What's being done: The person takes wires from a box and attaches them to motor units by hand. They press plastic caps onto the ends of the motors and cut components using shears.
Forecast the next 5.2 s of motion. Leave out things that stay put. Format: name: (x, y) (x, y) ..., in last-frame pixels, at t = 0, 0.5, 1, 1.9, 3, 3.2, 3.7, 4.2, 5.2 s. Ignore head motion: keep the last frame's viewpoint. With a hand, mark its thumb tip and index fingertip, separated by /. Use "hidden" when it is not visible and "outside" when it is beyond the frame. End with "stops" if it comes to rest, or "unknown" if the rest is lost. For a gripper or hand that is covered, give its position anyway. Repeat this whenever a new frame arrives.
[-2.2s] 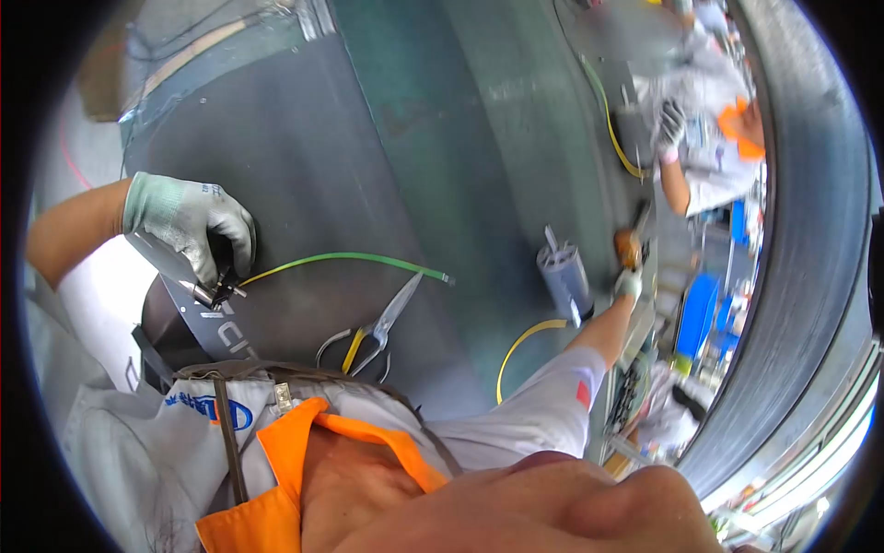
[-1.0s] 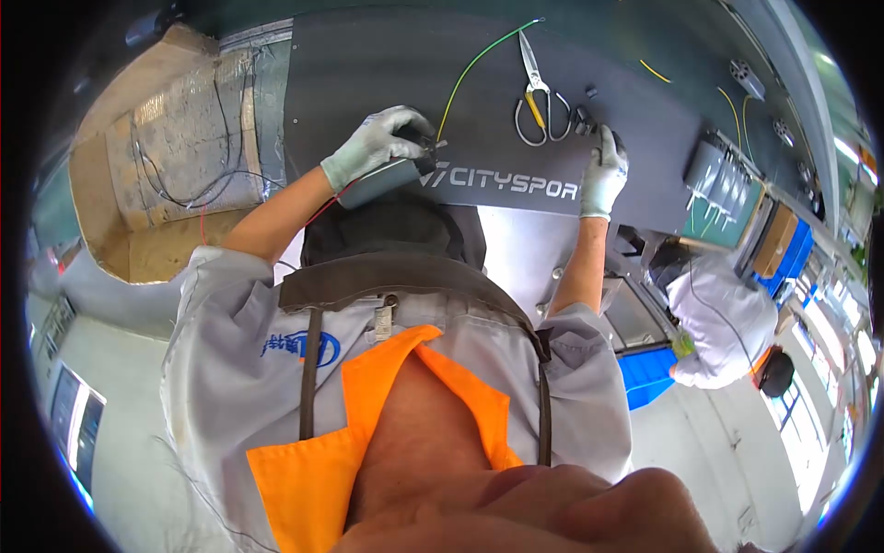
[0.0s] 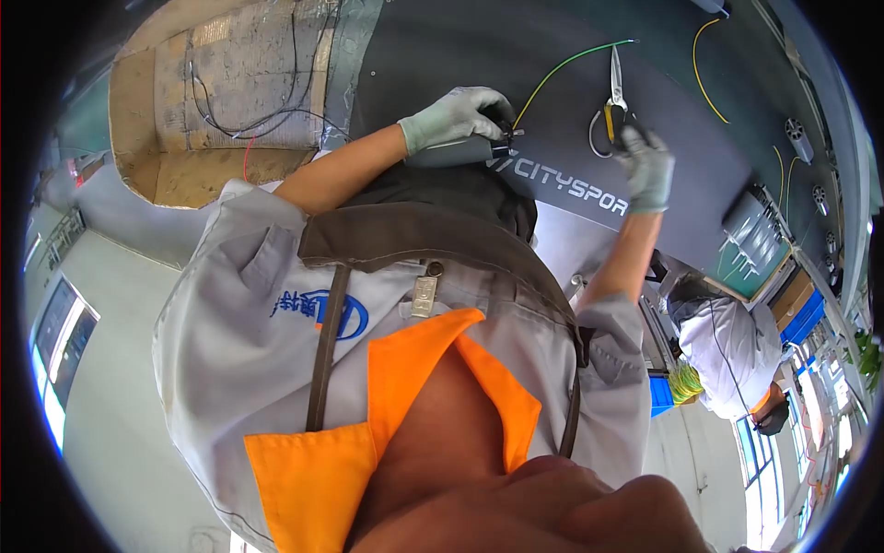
shears with yellow-wrapped handle: (616, 104) (616, 104) (616, 104) (616, 104) (616, 104) (616, 104) (616, 104) (615, 106) (541, 162)
small black plastic cap: (626, 127) (513, 136) (515, 135) (512, 132) (508, 132) (504, 137) (502, 132) stops
left hand: (500, 138)/(510, 119) (499, 135)/(507, 116) (499, 134)/(506, 115) (500, 135)/(505, 114) (492, 138)/(507, 104) (461, 160)/(489, 119) (461, 165)/(488, 135) (454, 171)/(482, 132) (452, 168)/(482, 134)
right hand: (625, 130)/(627, 122) (514, 141)/(516, 130) (527, 135)/(527, 127) (514, 129)/(514, 123) (511, 132)/(512, 144) (511, 135)/(515, 146) (506, 137)/(514, 145) (603, 133)/(625, 118) (527, 198)/(549, 166)

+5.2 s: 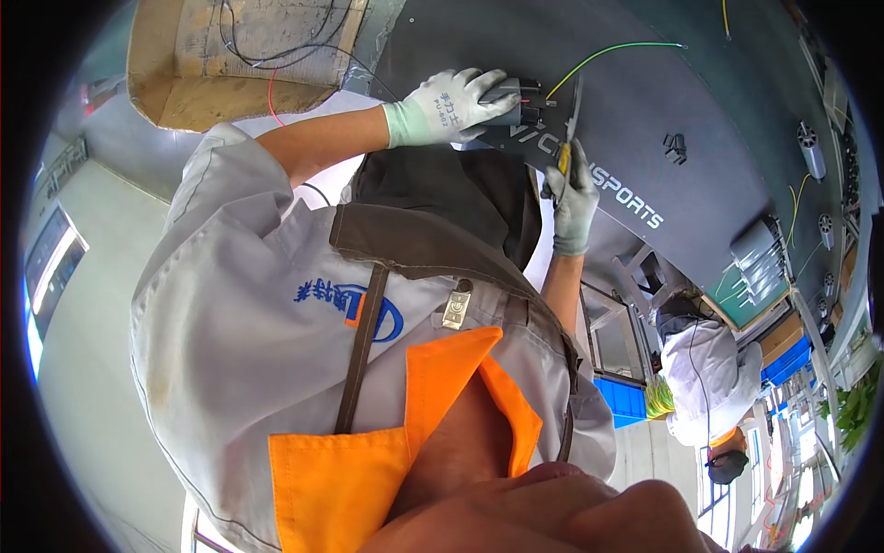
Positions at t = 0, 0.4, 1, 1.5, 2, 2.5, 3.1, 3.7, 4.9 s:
shears with yellow-wrapped handle: (568, 138) (602, 127) (635, 144) (621, 118) (629, 88) (647, 111) (652, 121) stops
gray motor with green-yellow lead: hidden hidden hidden hidden hidden hidden (591, 101) (524, 45) (534, 61)
thin black wire: hidden hidden hidden hidden hidden hidden hidden outside (266, 84)
left hand: (475, 127)/(514, 97) (472, 124)/(513, 94) (479, 120)/(496, 54) unknown
right hand: (548, 171)/(575, 145) (563, 153)/(581, 128) (616, 162)/(641, 152) (601, 144)/(631, 128) (722, 223)/(742, 233) (752, 200)/(776, 217) (591, 98)/(609, 86) (523, 68)/(586, 73) (410, 34)/(416, 17)

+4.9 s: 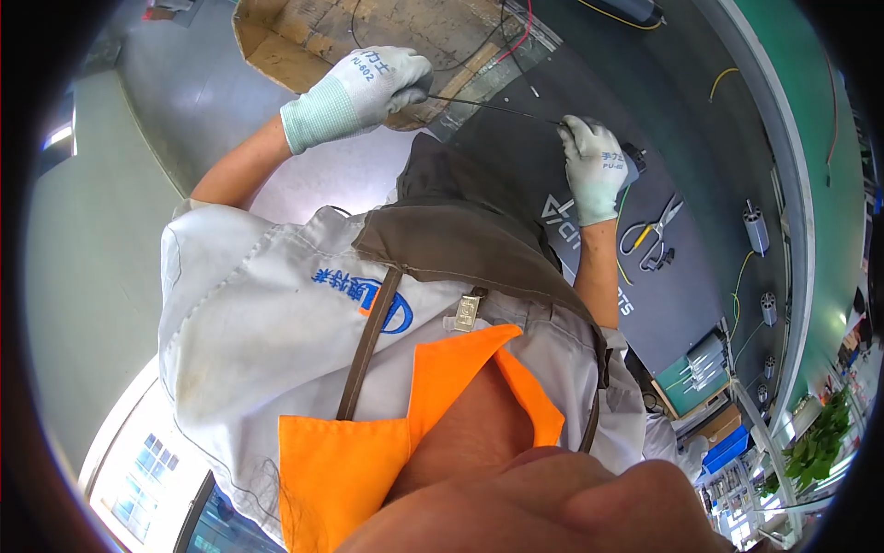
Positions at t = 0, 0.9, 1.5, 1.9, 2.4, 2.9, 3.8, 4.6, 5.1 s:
gray motor with green-yellow lead: (619, 170) (619, 170) (612, 184) (591, 173) (591, 157) (597, 153) (594, 150) (588, 150) (584, 148)
thin black wire: (463, 101) (449, 155) (474, 154) (475, 162) (469, 137) (481, 130) stops
left hand: (417, 88)/(414, 79) (616, 198)/(611, 184) (620, 169)/(616, 158) (598, 155)/(590, 147) (609, 139)/(604, 130) (612, 138)/(609, 130) (613, 137)/(618, 128) (606, 153)/(610, 145) (607, 154)/(611, 146)
right hand: (560, 130)/(567, 121) (626, 193)/(629, 176) (637, 182)/(645, 161) (613, 175)/(622, 172) (614, 140)/(614, 133) (631, 141)/(630, 125) (621, 145)/(621, 136) (628, 157)/(628, 147) (621, 150)/(624, 147)

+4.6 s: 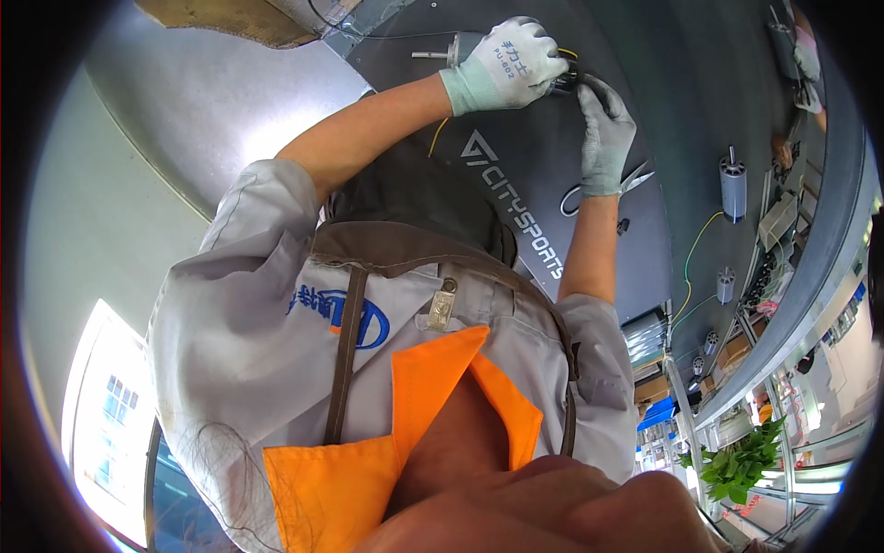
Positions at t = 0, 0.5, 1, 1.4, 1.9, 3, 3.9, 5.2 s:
thin black wire: (370, 36) (369, 32) (368, 26) (362, 21) (370, 17) outside outside outside
left hand: (549, 78)/(557, 67) (551, 79)/(558, 69) (545, 84)/(554, 75) (541, 78)/(562, 69) (552, 81)/(568, 76) (545, 86)/(561, 86) (555, 71)/(560, 66) (560, 80)/(570, 66)
right hand: (582, 88)/(586, 75) (574, 78)/(579, 75) (566, 80)/(587, 71) (566, 79)/(585, 71) (567, 81)/(586, 77) (573, 99)/(593, 86) (580, 73)/(591, 72) (581, 87)/(591, 76)

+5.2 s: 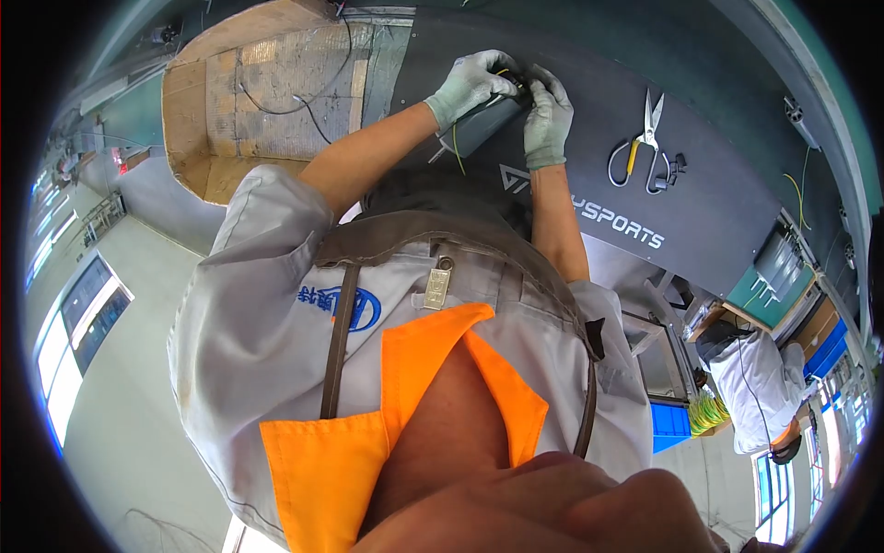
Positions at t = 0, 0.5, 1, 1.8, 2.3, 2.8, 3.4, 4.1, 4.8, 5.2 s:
small black plastic cap: hidden hidden (673, 178) (643, 150) (521, 98) (518, 96) (516, 95) stops
left hand: (512, 88)/(513, 71) (505, 104)/(515, 87) stops
right hand: (530, 81)/(529, 66) (656, 164)/(662, 158) (653, 183)/(664, 187) (640, 154)/(640, 147) (529, 101)/(524, 90) (527, 100)/(522, 91) (520, 97)/(516, 90) (520, 96)/(516, 89) (509, 93)/(509, 90) (517, 98)/(524, 98)

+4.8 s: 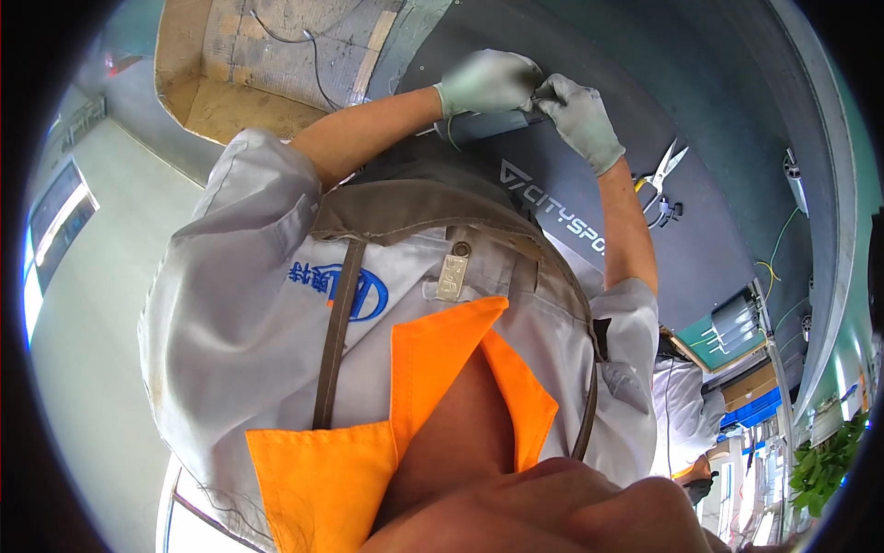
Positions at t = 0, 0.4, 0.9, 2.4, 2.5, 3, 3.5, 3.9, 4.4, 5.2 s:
shears with yellow-wrapped handle: (655, 181) (655, 181) (655, 181) (628, 187) (615, 194) (585, 217) (580, 139) (525, 120) (556, 122) (646, 154)
thin black wire: (329, 101) (329, 103) (320, 106) (334, 131) (336, 131) (341, 133) (349, 132) (354, 131) (354, 132) (342, 118)
small black plastic cap: (539, 100) (539, 103) (526, 90) (524, 104) (523, 108) (523, 105) (523, 107) (525, 99) (524, 104) (513, 99)
left hand: (529, 109)/(536, 82) (530, 110)/(537, 78) (515, 96)/(522, 62) (484, 127)/(503, 106) (487, 138)/(505, 104) (483, 137)/(507, 101) (483, 137)/(508, 106) (482, 136)/(508, 104) (483, 138)/(509, 105) (461, 139)/(465, 78)
right hand: (540, 100)/(541, 96) (546, 106)/(552, 107) (526, 89)/(532, 94) (600, 218)/(637, 209) (587, 223)/(617, 211) (584, 249)/(604, 220) (562, 177)/(592, 140) (538, 149)/(550, 114) (539, 154)/(551, 119) (641, 179)/(655, 156)

